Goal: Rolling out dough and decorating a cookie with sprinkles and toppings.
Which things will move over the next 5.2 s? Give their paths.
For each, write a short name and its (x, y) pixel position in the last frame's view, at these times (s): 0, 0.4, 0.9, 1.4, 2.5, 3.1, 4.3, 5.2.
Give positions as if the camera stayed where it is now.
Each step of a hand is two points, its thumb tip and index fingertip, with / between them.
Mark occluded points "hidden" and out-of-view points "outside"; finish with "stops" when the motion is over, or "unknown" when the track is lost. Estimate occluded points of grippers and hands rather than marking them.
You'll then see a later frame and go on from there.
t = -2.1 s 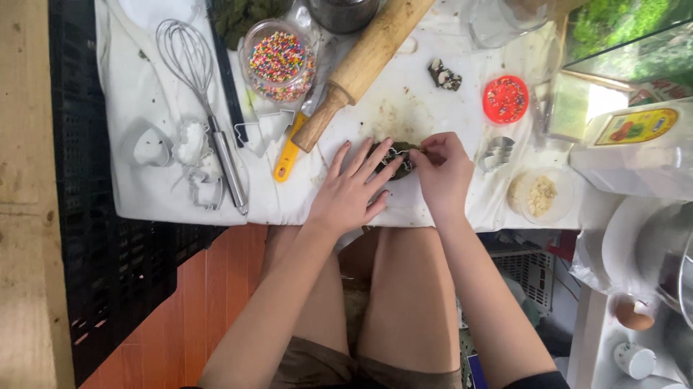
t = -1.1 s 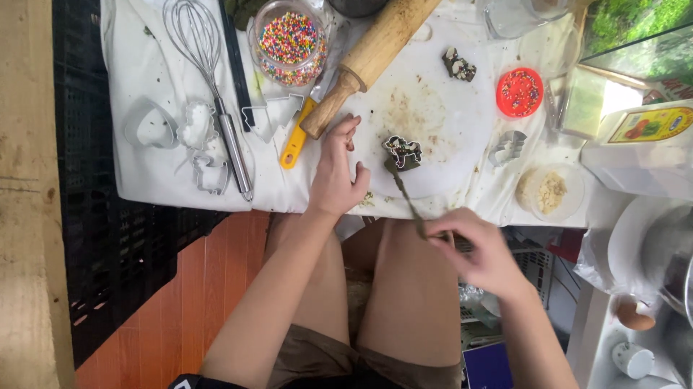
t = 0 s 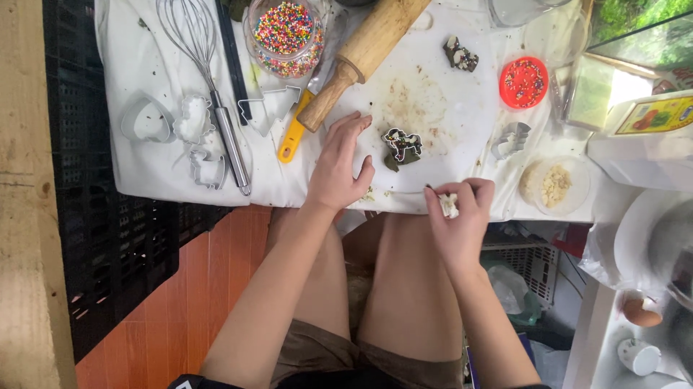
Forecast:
strip of excess green dough: (433, 190) (426, 173) (425, 173) (444, 166) (478, 123) (471, 122) stops
left hand: (366, 158)/(368, 120) (366, 159)/(368, 121) (373, 166)/(396, 135) (382, 169)/(399, 136) (399, 175)/(408, 128) (405, 171)/(409, 132) stops
right hand: (428, 192)/(441, 192) (388, 173)/(408, 160) (411, 179)/(417, 172) (445, 178)/(455, 167) (483, 142)/(486, 125) (481, 152)/(493, 125) (472, 153)/(480, 132) (412, 145)/(412, 135)

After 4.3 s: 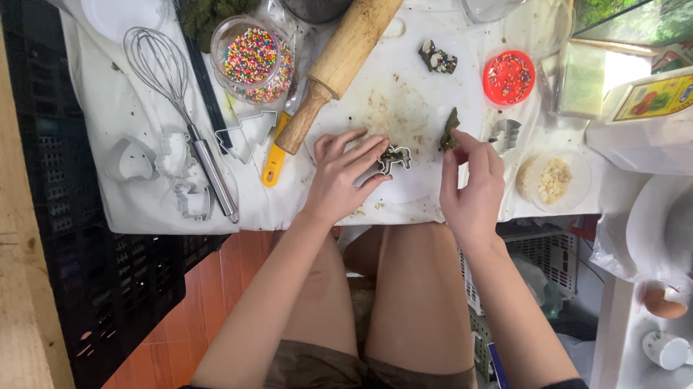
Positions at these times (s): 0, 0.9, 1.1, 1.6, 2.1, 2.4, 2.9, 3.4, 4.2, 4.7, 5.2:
animal-shaped metal cookie cutter: (394, 158) (391, 157) (390, 156) (391, 149) (348, 176) (337, 175) (333, 171) (334, 171) (337, 168) (329, 168) (331, 169)
animal-shaped green dough cookie with toppings: (392, 156) (386, 160) (385, 159) (380, 150) (378, 149) (373, 149) (374, 150) (377, 149) stops
left hand: (389, 179)/(386, 143) (388, 178)/(384, 144) (386, 177)/(383, 144) (387, 170)/(377, 134) (346, 194)/(329, 166) (338, 192)/(318, 165) (337, 188)/(314, 162) stops
right hand: (450, 155)/(455, 134) (391, 152)/(391, 142) (393, 151)/(393, 138) (406, 139)/(396, 142) (398, 143)/(399, 134) (398, 152)/(397, 144) (385, 138)/(384, 130) (384, 143)/(384, 134) (356, 169)/(368, 118) (461, 124)/(418, 97) (412, 174)/(411, 147)

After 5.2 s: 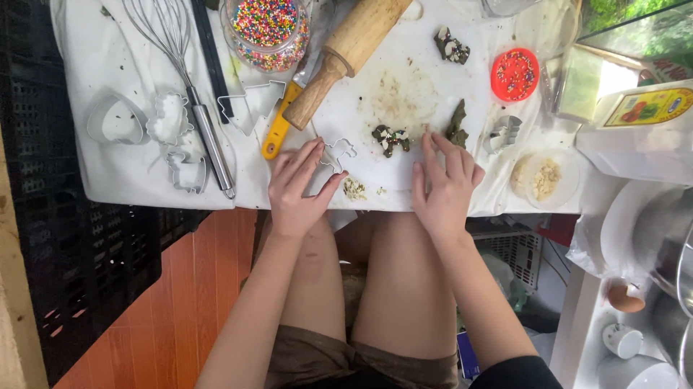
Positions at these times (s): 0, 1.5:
right hand: (420, 165)/(423, 138) (428, 178)/(450, 140)

